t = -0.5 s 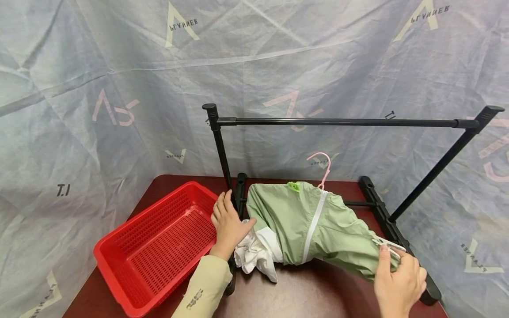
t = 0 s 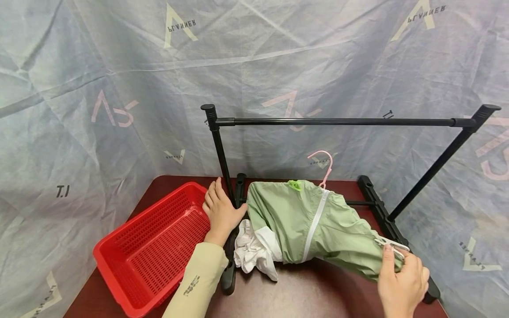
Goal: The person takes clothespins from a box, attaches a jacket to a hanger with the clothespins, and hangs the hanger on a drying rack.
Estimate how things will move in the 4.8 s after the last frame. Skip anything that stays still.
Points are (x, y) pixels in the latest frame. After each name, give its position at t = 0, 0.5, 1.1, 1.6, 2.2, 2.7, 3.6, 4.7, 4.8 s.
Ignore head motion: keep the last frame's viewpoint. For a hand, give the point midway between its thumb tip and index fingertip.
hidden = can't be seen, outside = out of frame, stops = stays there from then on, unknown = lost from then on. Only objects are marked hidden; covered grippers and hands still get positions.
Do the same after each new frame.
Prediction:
green jacket clipped to a pink hanger: (315, 223) (315, 223) (316, 222) (319, 220) (324, 212) (325, 204) (323, 192) (315, 194) (314, 194)
left hand: (233, 191) (229, 181) (226, 172) stops
right hand: (396, 251) (398, 251) (402, 251) (406, 250) (414, 241) (416, 231) (413, 211) (396, 210) (395, 210)

